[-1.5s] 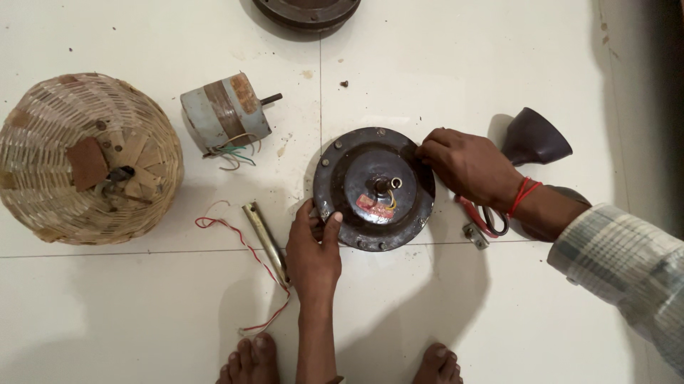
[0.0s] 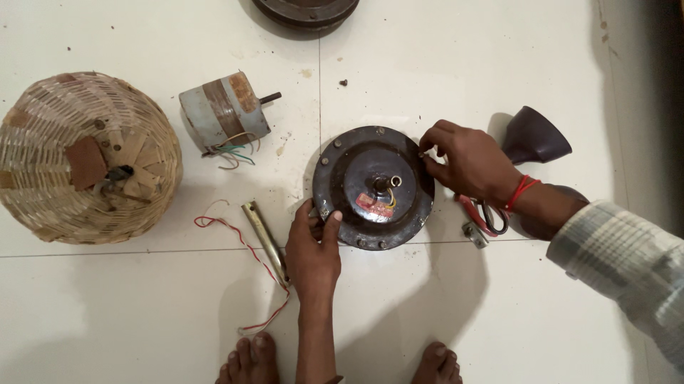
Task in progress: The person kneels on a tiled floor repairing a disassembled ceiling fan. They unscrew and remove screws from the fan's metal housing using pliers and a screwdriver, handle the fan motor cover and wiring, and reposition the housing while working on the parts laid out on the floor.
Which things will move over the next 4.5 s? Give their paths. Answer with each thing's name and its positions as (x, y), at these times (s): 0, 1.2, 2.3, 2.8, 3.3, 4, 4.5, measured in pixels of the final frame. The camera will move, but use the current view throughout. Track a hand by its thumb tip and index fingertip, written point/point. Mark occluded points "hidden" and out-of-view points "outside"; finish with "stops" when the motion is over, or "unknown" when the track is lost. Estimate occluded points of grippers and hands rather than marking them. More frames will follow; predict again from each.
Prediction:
right hand: (422, 161)/(421, 149) (417, 161)/(416, 150) (407, 148)/(404, 150) (419, 162)/(414, 144) (414, 158)/(408, 147) (420, 153)/(414, 145) (419, 159)/(416, 148)

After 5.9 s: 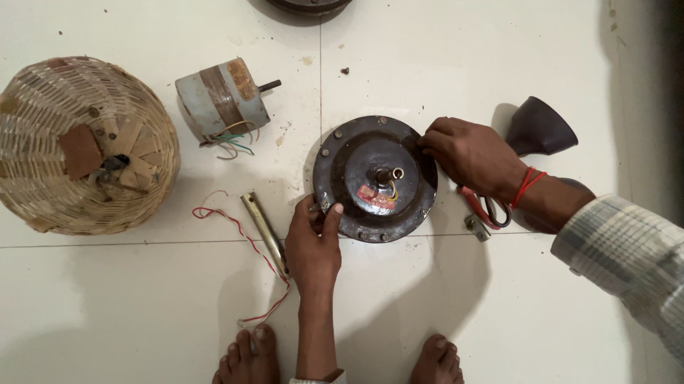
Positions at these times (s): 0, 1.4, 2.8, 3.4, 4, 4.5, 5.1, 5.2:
right hand: (419, 152)/(409, 139) (416, 150)/(408, 138) (416, 150)/(424, 142) (420, 152)/(417, 142) (416, 149)/(430, 141) stops

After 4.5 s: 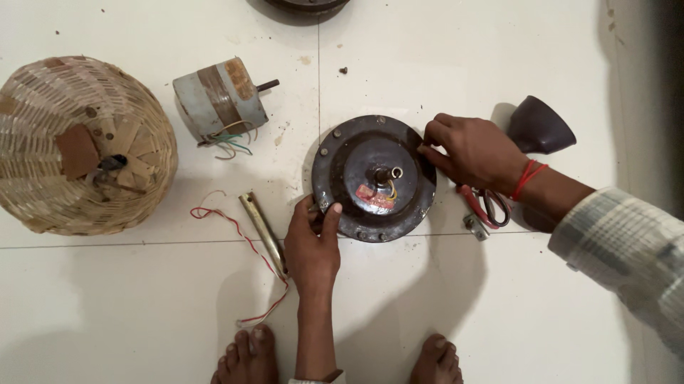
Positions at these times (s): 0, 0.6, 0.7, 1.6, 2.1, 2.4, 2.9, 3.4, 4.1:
thin dark screwdriver: hidden hidden hidden hidden (468, 149) (468, 149) (468, 149) (468, 149) (491, 163)
left hand: (338, 205)/(320, 198) (337, 205)/(320, 197) (336, 206)/(319, 199) (337, 204)/(321, 200) (337, 206)/(322, 203) (337, 208)/(321, 206) (321, 208)/(310, 202) (331, 224)/(318, 216) (318, 218)/(305, 212)
right hand: (420, 151)/(428, 143) (416, 153)/(421, 141) (420, 154)/(423, 141) (431, 149)/(421, 131) (443, 141)/(458, 140) (462, 179)/(468, 158) (451, 164)/(450, 146) (479, 135)/(481, 126) (490, 185)/(492, 179)

